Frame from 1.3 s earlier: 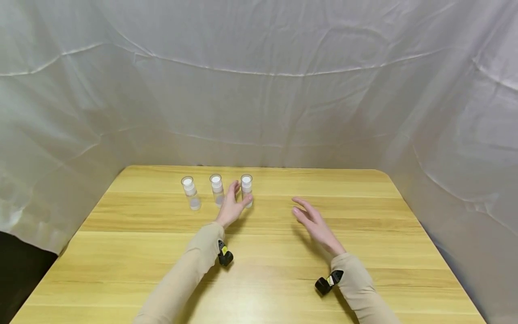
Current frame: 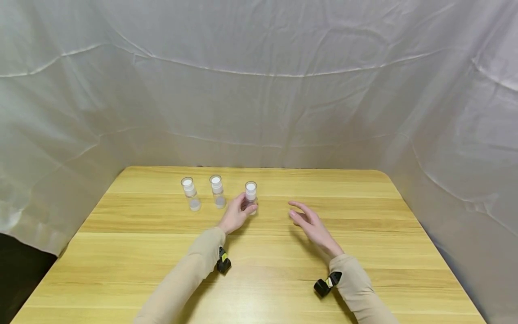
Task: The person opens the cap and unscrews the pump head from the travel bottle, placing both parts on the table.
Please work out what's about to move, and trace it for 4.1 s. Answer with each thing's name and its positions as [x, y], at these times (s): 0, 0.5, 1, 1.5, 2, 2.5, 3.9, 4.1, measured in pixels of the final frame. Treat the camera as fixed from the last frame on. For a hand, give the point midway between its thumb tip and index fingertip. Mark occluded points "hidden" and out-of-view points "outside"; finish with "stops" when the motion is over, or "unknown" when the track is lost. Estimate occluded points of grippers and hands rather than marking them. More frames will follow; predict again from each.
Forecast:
clear travel bottle body: [252, 204] [262, 226] [266, 233] stops
clear plastic cap: [251, 188] [262, 209] [267, 217] [267, 218] [267, 218] [266, 218] [270, 211] [274, 205]
white pump head: [251, 191] [262, 212] [267, 220] stops
left hand: [257, 201] [269, 223] [273, 232] stops
right hand: [291, 208] [284, 208] [270, 218] [266, 220] [265, 221] [265, 221] [268, 213] [272, 208]

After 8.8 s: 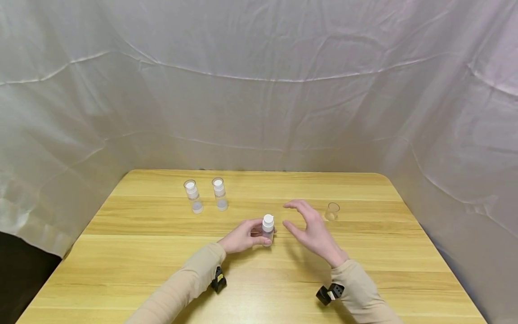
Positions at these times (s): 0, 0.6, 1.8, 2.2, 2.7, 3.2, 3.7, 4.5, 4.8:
right hand: [285, 215] [281, 219] [281, 221] [276, 221] [271, 223] [270, 223] stops

